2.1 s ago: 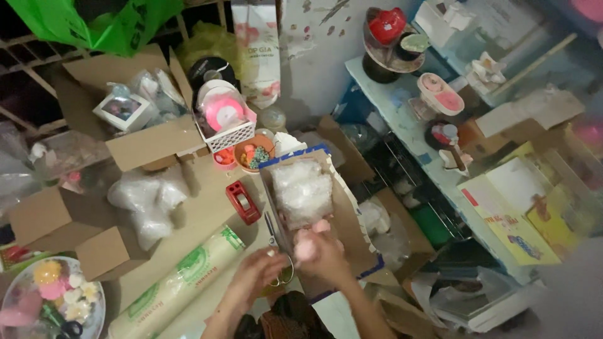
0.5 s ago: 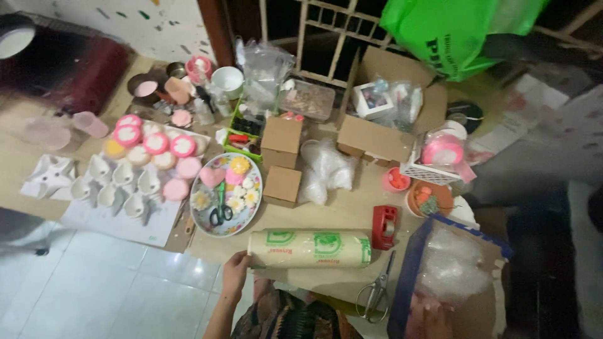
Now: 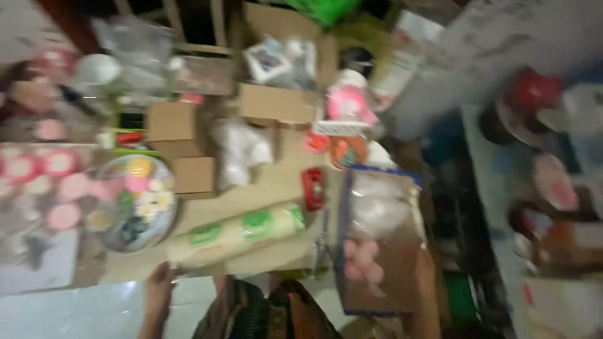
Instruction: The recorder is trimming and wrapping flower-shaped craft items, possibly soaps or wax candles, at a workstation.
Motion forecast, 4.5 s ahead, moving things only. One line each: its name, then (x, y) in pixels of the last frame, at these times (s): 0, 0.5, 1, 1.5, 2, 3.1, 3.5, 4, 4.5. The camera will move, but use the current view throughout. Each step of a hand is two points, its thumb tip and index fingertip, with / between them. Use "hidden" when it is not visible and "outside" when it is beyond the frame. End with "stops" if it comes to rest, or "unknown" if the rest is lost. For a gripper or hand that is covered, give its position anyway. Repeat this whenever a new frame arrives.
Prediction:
roll of cling film with green print: (236, 234) (233, 236) (243, 237) (248, 234) (238, 232) (234, 243) stops
large silver scissors: (320, 247) (320, 247) (320, 247) (320, 247) (320, 247) (320, 247) (320, 247) (319, 246) (297, 257)
left hand: (176, 267)/(175, 261) (176, 261)/(174, 257) (180, 270)/(181, 264) (186, 265)/(186, 260) (177, 250)/(180, 249) (230, 210)/(232, 206) (230, 205)/(231, 200) (230, 202)/(231, 197) (231, 211)/(235, 206)
right hand: (405, 260)/(399, 252) (414, 277)/(404, 280) (300, 233)/(307, 211) (243, 233)/(242, 225) (241, 207)/(239, 207) (245, 196)/(241, 191) (315, 243)/(318, 244) (311, 260)/(321, 259) (299, 277)/(311, 252)

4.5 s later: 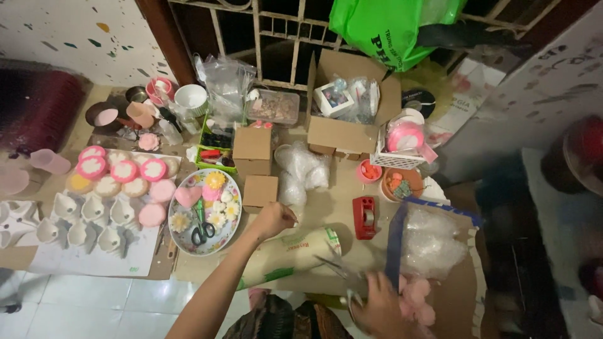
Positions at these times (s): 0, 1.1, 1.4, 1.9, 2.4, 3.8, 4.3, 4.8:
white daisy candle with yellow center: (217, 219) (217, 219) (217, 219) (217, 219) (217, 219) (217, 219) (228, 206) (283, 232)
left hand: (291, 224)/(294, 220) (313, 210)/(314, 206) (336, 207)/(341, 220) (305, 232)/(299, 230) (288, 263)/(289, 255) unknown
right hand: (349, 299)/(362, 275) (355, 280)/(362, 283) (342, 235)/(346, 219) (465, 269)/(469, 259) (420, 249)/(423, 240) (232, 191)/(237, 183) (229, 211)/(233, 201) (283, 240)/(273, 216)

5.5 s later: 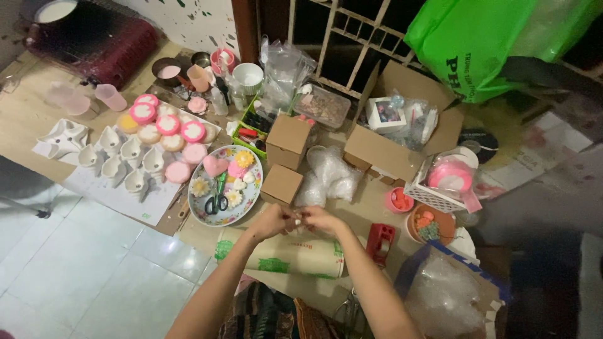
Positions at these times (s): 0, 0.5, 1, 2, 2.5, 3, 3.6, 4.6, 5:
large silver scissors: (351, 306) (351, 306) (351, 306) (356, 288) (357, 297) (321, 314) (344, 282) (311, 275) (288, 264)
white daisy candle with yellow center: (300, 225) (293, 238) (295, 239) (294, 239) (297, 245) (301, 244) (299, 244) (300, 238) (301, 236)
left hand: (296, 222)/(298, 222) (292, 220)/(293, 223) (291, 223)/(291, 226) (296, 236)/(295, 232) (299, 239)/(303, 241) (301, 237)/(305, 236) (298, 240)/(300, 236) (299, 236)/(301, 231) (299, 233)/(303, 228)
right hand: (300, 221)/(293, 214) (298, 226)/(293, 229) (296, 248)/(295, 214) (353, 295)/(361, 294) (343, 319)/(360, 316) (330, 335)/(304, 337) (335, 291)/(338, 294) (310, 300)/(330, 280) (287, 287)/(305, 274)

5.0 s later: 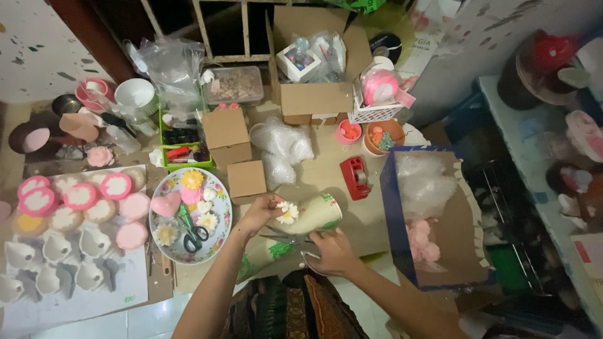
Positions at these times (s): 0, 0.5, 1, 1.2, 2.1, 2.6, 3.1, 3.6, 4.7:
large silver scissors: (296, 241) (360, 244) (344, 231) (342, 254) stops
white daisy candle with yellow center: (287, 212) (281, 175) (301, 188) (304, 189) (307, 199) (318, 211) (326, 242) (316, 270) (302, 223)
left hand: (285, 210)/(285, 204) (272, 173)/(272, 173) (288, 183)/(300, 176) (291, 188)/(301, 178) (289, 195)/(301, 187) (304, 207)/(315, 203) (310, 232)/(328, 241) (306, 238)/(333, 249) (301, 230)/(301, 216)
right hand: (306, 258)/(312, 239) (350, 257)/(360, 263) (350, 227)/(352, 224) (339, 217)/(332, 208) (329, 217)/(336, 220) (331, 203)/(336, 202) (322, 232)/(336, 213) (329, 264)/(327, 250) (342, 205)/(332, 201)

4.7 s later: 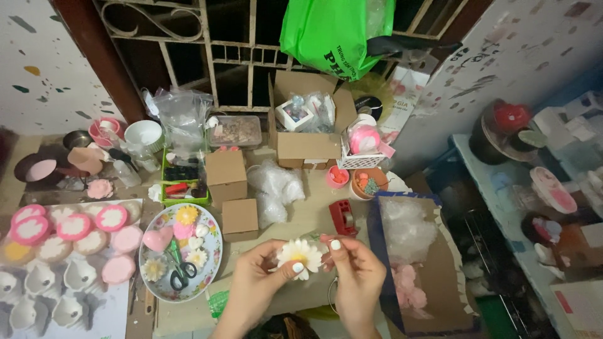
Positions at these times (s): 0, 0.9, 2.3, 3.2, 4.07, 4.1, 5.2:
white daisy candle with yellow center: (300, 259) (298, 256) (312, 241) (305, 253) (307, 254) (308, 256) (296, 270)
left hand: (299, 266)/(298, 253) (296, 263)/(288, 242) (309, 255)/(307, 240) (300, 263)/(299, 241) (304, 265)/(309, 218) (304, 265)/(309, 217) (286, 271)/(297, 247)
right hand: (336, 243)/(327, 239) (305, 250)/(297, 240) (319, 250)/(318, 239) (320, 231)/(317, 233) (313, 237)/(300, 237) (312, 238)/(299, 239) (315, 268)/(316, 258)

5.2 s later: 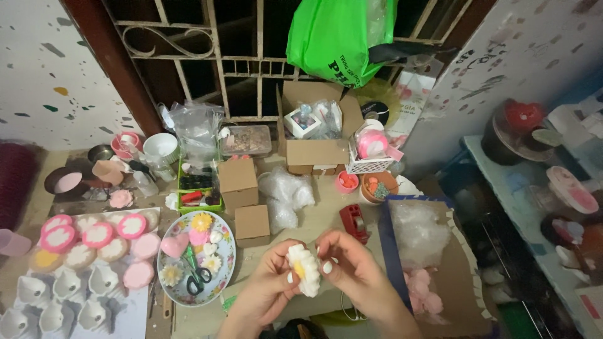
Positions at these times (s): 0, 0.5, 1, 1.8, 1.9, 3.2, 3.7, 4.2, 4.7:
white daisy candle with yellow center: (303, 269) (300, 271) (300, 265) (304, 257) (306, 259) (192, 301) (200, 317) (201, 275) (207, 273)
small black-handled scissors: (197, 277) (197, 277) (197, 277) (197, 277) (197, 277) (197, 277) (191, 274) (235, 257) (245, 261)
left hand: (294, 271)/(304, 248) (287, 271)/(307, 253) (299, 276)/(297, 249) (306, 266)/(303, 241) (308, 266)/(306, 241) (192, 298)/(190, 295) (194, 321)/(197, 319) (199, 277)/(195, 273) (218, 268)/(208, 262)
right hand: (321, 267)/(322, 257) (330, 254)/(334, 251) (328, 253)/(322, 253) (311, 249)/(303, 243) (312, 249)/(304, 245) (334, 262)/(334, 260) (206, 280)/(205, 268) (251, 268)/(251, 256) (264, 275)/(262, 266)

